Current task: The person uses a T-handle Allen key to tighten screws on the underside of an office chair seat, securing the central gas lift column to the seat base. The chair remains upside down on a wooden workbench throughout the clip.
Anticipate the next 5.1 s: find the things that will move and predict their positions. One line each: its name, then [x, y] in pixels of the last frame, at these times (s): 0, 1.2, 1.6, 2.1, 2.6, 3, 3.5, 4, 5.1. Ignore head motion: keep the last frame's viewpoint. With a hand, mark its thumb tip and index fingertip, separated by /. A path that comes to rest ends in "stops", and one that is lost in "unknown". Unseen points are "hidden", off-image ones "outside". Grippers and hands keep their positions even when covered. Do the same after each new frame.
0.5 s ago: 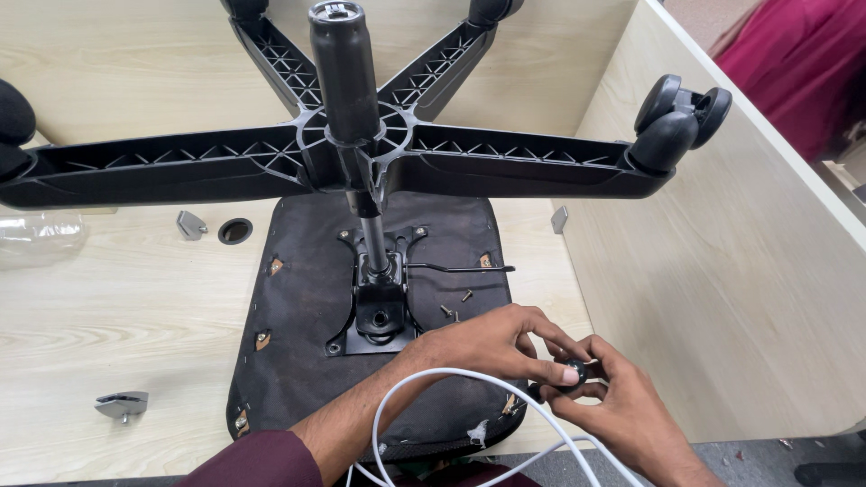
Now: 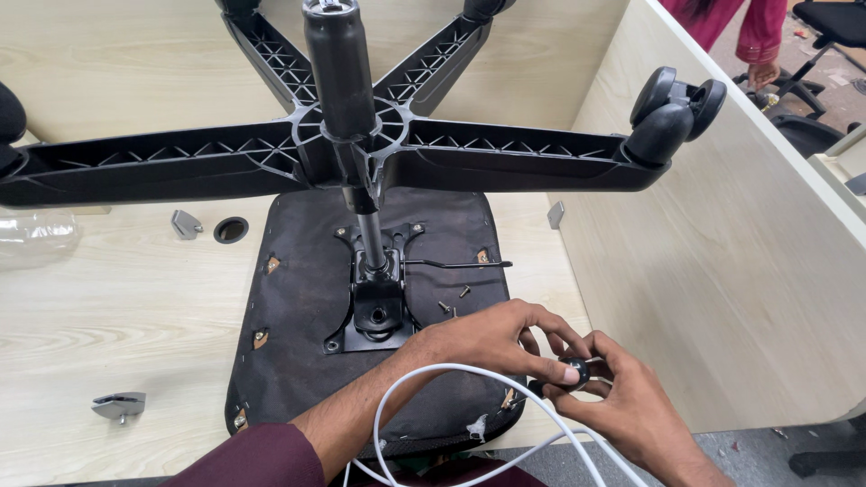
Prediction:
black T-handle Allen key: [572, 375] [559, 356] [556, 358] [560, 361] [561, 362] [573, 365] [572, 372] [579, 378] [552, 373]
left hand: [569, 380]/[576, 357] [568, 365]/[571, 345] [567, 378]/[565, 347] [573, 384]/[574, 354] [566, 376]/[565, 350] [571, 368]/[584, 351] [569, 371]/[577, 353] [569, 383]/[580, 360] [558, 382]/[559, 361]
right hand: [547, 390]/[567, 366] [548, 377]/[565, 333] [538, 377]/[562, 355] [537, 379]/[568, 341] [543, 378]/[567, 346] [547, 383]/[570, 343] [549, 387]/[568, 339] [539, 383]/[582, 351] [516, 383]/[565, 347]

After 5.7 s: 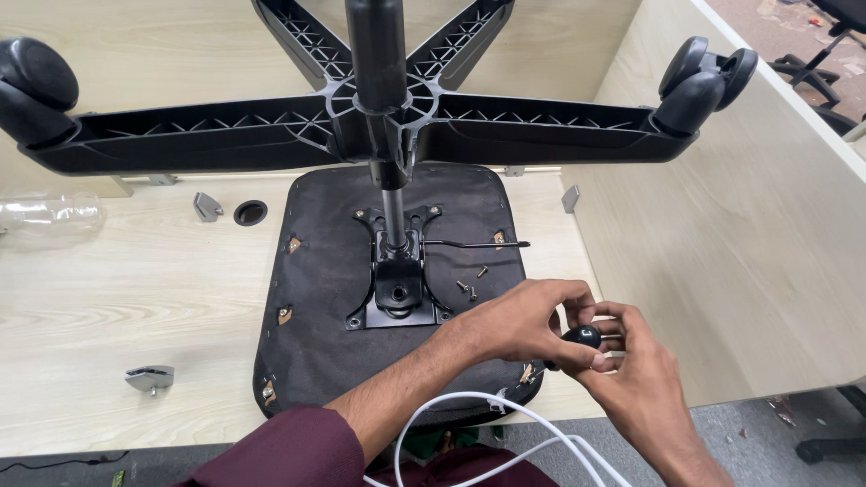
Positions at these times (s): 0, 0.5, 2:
left hand: [596, 366]/[581, 332] [595, 368]/[589, 339] [603, 352]/[605, 328]
right hand: [568, 358]/[598, 316] [564, 365]/[597, 350] [566, 352]/[594, 327]

